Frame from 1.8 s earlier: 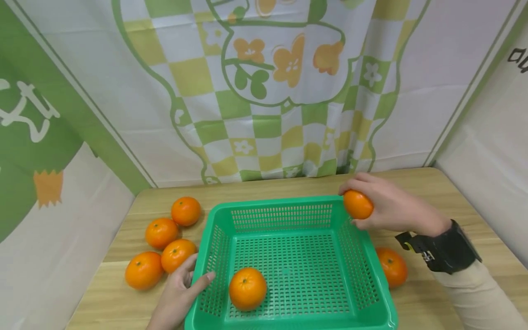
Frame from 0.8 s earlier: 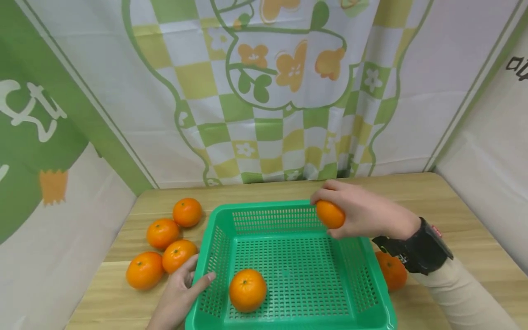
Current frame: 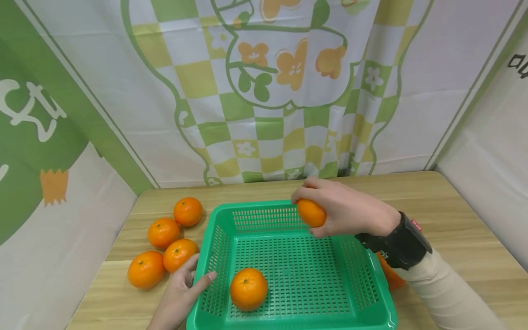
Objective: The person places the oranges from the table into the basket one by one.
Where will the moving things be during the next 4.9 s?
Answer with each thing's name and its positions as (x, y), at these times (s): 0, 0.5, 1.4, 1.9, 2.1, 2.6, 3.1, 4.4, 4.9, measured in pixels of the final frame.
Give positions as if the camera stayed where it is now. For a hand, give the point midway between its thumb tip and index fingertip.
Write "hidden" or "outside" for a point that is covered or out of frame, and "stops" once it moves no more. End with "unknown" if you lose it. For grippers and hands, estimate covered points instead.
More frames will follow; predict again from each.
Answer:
orange: (312, 212) (301, 214) (280, 222) (268, 223) (262, 222) (253, 225) (252, 227) (251, 241) (251, 247)
right hand: (295, 217) (284, 219) (267, 229) (257, 230) (253, 230) (244, 233) (243, 235) (241, 249) (242, 255)

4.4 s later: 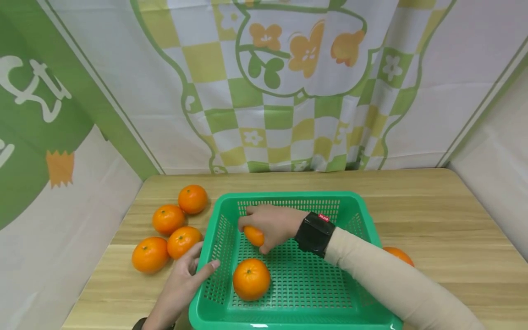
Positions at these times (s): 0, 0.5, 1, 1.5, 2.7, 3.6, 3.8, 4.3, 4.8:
right hand: (245, 240) (246, 246) (246, 251) (243, 251) (239, 245) (242, 240) (243, 235) (252, 219) (266, 213)

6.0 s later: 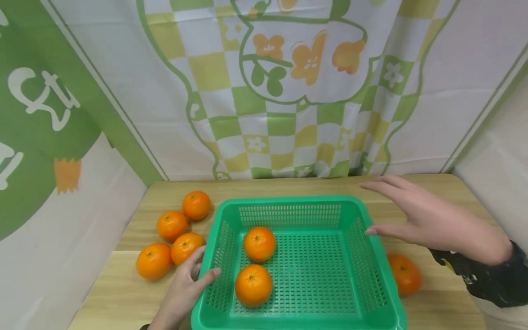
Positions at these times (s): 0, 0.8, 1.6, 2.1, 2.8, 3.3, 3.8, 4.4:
right hand: (353, 207) (378, 230) (376, 264) (367, 274) (363, 278) (363, 278) (359, 277) (358, 275)

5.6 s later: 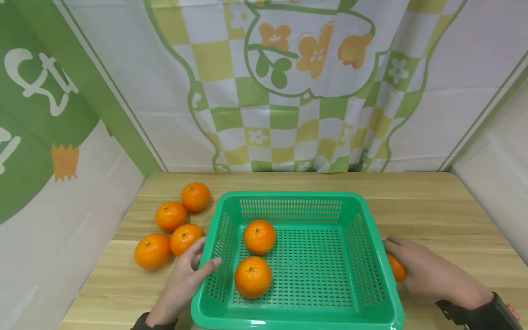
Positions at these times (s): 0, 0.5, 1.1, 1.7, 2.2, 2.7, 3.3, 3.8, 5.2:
orange: (396, 267) (397, 262) (403, 258) (411, 258) (413, 256) (412, 252) (407, 247) (402, 244) (381, 236)
right hand: (367, 269) (368, 264) (377, 259) (386, 257) (387, 256) (385, 251) (379, 246) (376, 242) (354, 238)

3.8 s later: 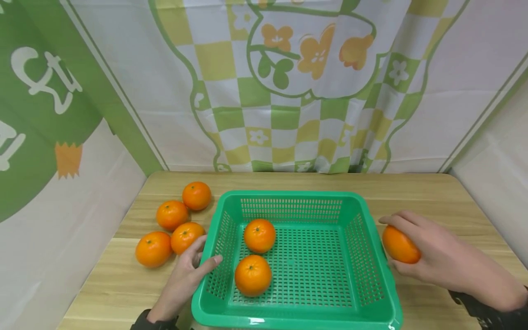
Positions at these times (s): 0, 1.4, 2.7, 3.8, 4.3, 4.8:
orange: (401, 244) (380, 236) (348, 234) (307, 247) (298, 251) (297, 254)
right hand: (375, 242) (353, 238) (324, 237) (288, 249) (282, 254) (281, 257)

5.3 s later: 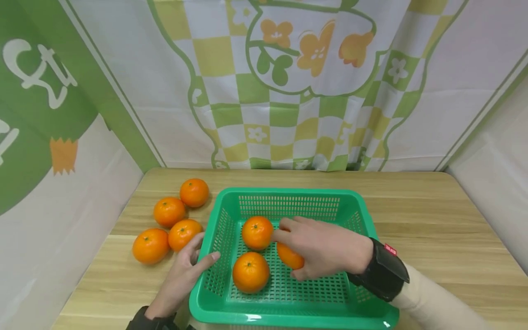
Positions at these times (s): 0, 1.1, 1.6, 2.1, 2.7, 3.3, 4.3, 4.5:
orange: (291, 254) (286, 262) (286, 266) (285, 272) (285, 276) (283, 280) stops
right hand: (277, 257) (275, 266) (275, 271) (273, 276) (269, 283) (268, 287) (263, 283) (263, 282)

